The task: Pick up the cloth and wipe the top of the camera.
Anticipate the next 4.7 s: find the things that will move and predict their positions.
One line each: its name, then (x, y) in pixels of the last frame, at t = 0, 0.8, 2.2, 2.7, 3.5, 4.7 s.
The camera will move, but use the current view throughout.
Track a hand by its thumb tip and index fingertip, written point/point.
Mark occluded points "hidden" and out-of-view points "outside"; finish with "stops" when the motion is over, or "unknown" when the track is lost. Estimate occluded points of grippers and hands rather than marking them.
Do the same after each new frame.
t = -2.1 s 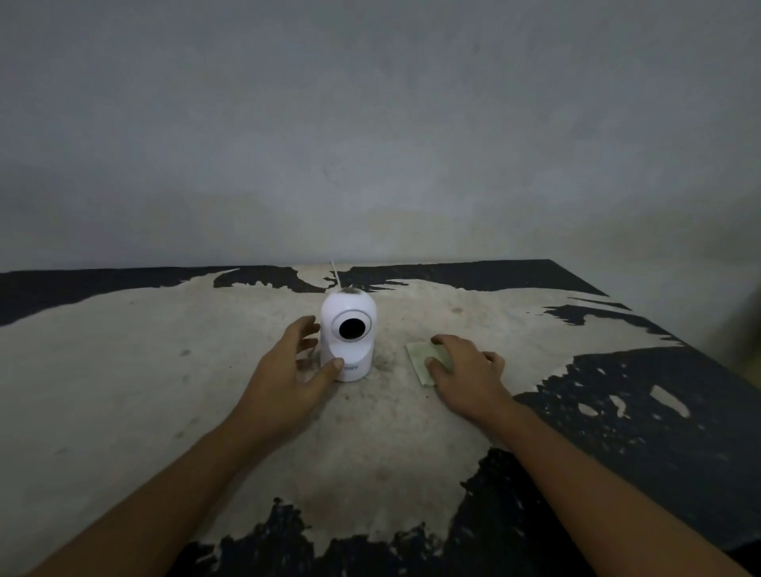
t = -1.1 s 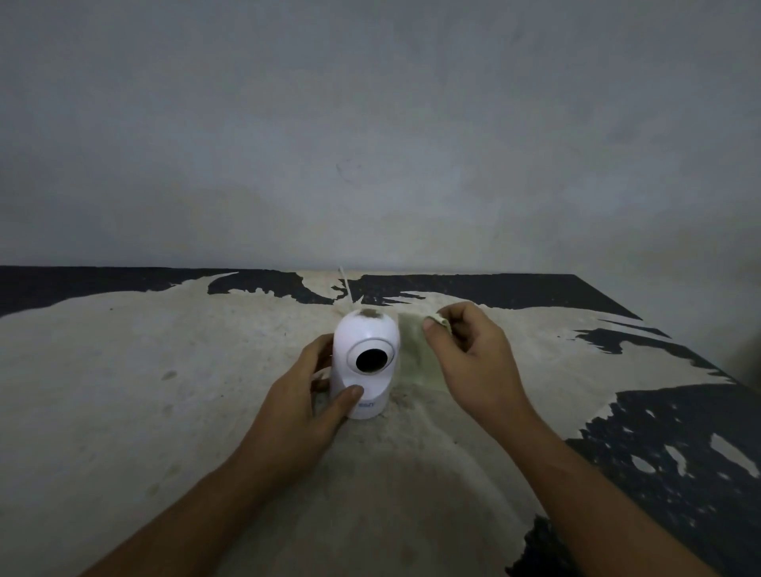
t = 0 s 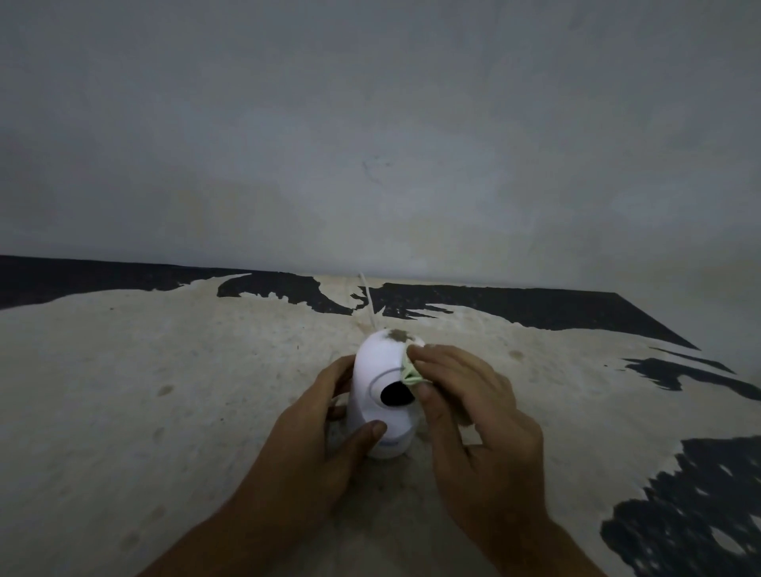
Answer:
light green cloth: (414, 369) (424, 362) (435, 354) (424, 340) (401, 363) (415, 376)
right hand: (424, 393)/(422, 359) (440, 370)/(425, 345) (449, 355)/(428, 334) (436, 344)/(417, 335) (419, 378)/(402, 346) (431, 392)/(420, 365)

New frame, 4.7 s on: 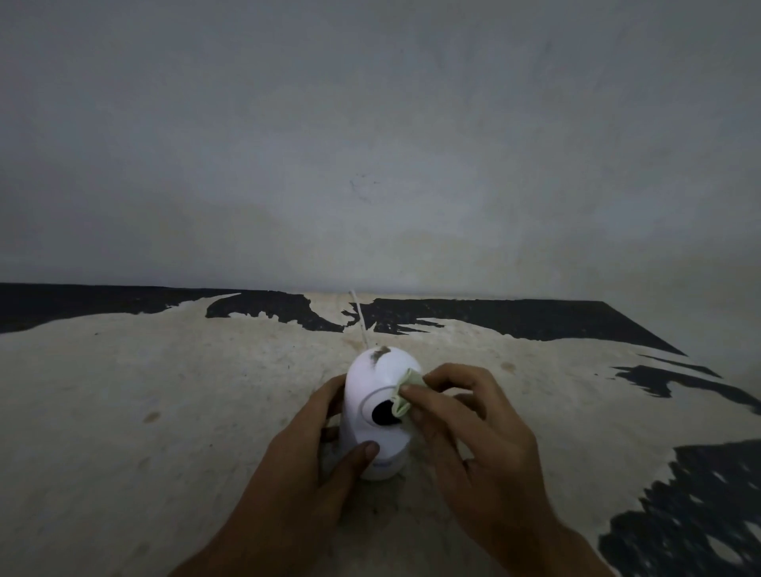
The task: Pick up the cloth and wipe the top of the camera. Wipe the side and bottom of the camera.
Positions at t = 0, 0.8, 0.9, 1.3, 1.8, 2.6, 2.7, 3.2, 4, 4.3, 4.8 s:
light green cloth: (405, 394) (395, 404) (406, 392) (389, 382) (367, 394) (414, 358) (422, 357) (408, 341) (411, 345) (399, 351) (399, 355)
left hand: (388, 446)/(359, 377) (376, 436)/(358, 367) (377, 431)/(345, 361) (408, 453)/(347, 383) (307, 471)/(297, 417) (387, 440)/(352, 373) (389, 438)/(350, 369) (385, 435)/(346, 362) (390, 431)/(346, 364) (396, 443)/(356, 372) (384, 434)/(346, 371)
right hand: (422, 409)/(410, 382) (392, 401)/(410, 359) (407, 393)/(418, 361) (408, 396)/(392, 368) (386, 403)/(360, 380) (425, 374)/(401, 351) (434, 365)/(410, 346) (420, 342)/(396, 337) (421, 353)/(396, 348) (410, 365)/(387, 352) (409, 360)/(387, 349)

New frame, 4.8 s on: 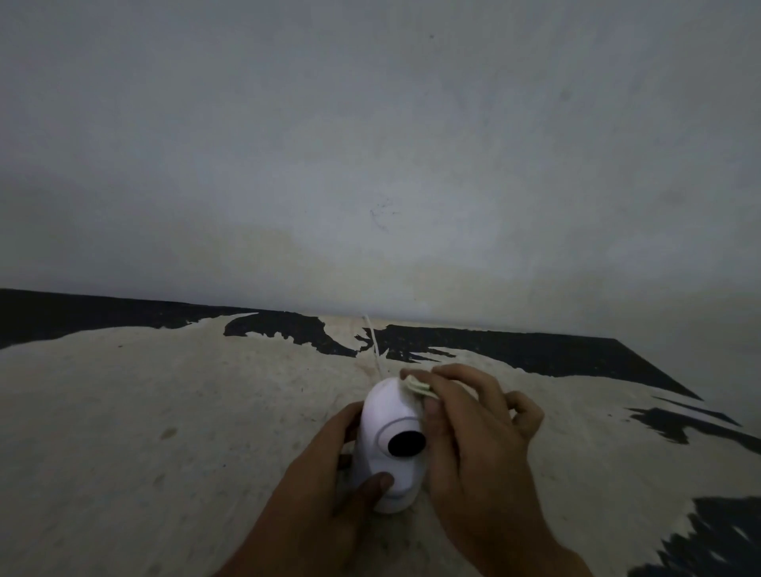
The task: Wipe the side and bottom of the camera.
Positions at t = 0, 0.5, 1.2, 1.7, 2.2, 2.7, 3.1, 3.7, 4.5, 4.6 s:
light green cloth: (419, 388) (412, 374) (399, 413) (386, 416) (381, 418) (381, 407) (439, 430) (442, 447) (398, 399) (389, 419)
left hand: (399, 466)/(365, 400) (397, 469)/(368, 398) (397, 469)/(358, 387) (386, 462)/(344, 384) (380, 472)/(348, 384) (401, 480)/(353, 391) (397, 470)/(348, 389) (398, 482)/(348, 388) (405, 474)/(351, 393) (398, 470)/(349, 386)
right hand: (431, 394)/(406, 380) (421, 387)/(401, 393) (397, 429)/(393, 389) (353, 457)/(356, 417) (363, 451)/(359, 414) (387, 394)/(373, 376) (443, 400)/(412, 432) (467, 409)/(412, 409) (420, 373)/(359, 380) (377, 423)/(351, 395)

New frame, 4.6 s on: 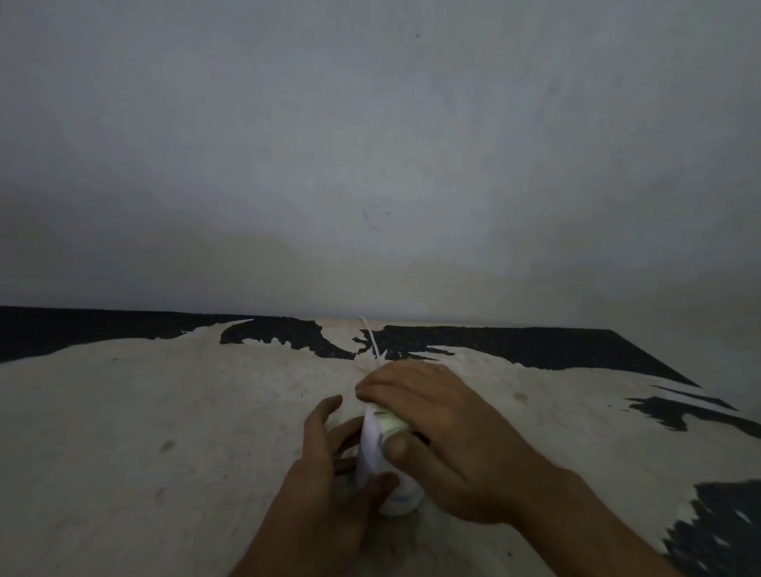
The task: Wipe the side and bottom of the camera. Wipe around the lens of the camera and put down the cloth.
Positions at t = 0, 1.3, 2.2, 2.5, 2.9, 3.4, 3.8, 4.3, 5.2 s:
light green cloth: (391, 421) (423, 442) (426, 478) (413, 498) (416, 494) (418, 500) (452, 479) (406, 499) (409, 509)
left hand: (402, 472)/(349, 390) (413, 486)/(352, 387) (403, 485)/(353, 395) (400, 483)/(355, 395) (408, 493)/(357, 395) (395, 480)/(361, 395) (399, 480)/(360, 398) stops
right hand: (379, 426)/(352, 399) (400, 463)/(414, 395) (432, 464)/(440, 418) (426, 470)/(420, 441) (422, 472)/(430, 436) (404, 478)/(430, 435) (456, 456)/(450, 436) (424, 509)/(413, 482) (427, 524)/(408, 502)

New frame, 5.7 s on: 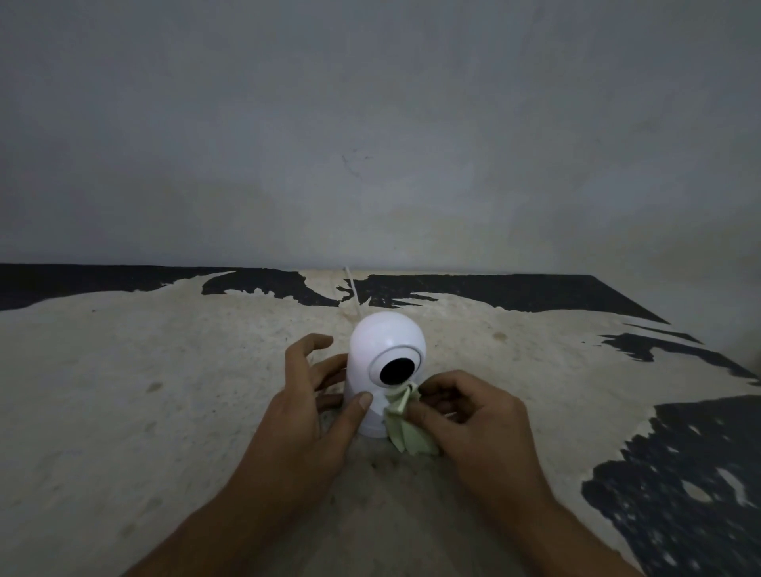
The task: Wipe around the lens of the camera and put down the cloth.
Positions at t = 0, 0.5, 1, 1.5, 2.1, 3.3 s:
light green cloth: (405, 425) (398, 436) (410, 437) (485, 402) (482, 403) (482, 386)
right hand: (400, 412)/(413, 403) (389, 414)/(401, 412) (405, 408)/(422, 417) (472, 371)/(482, 368) (466, 380)/(482, 346) (496, 355)/(493, 358)

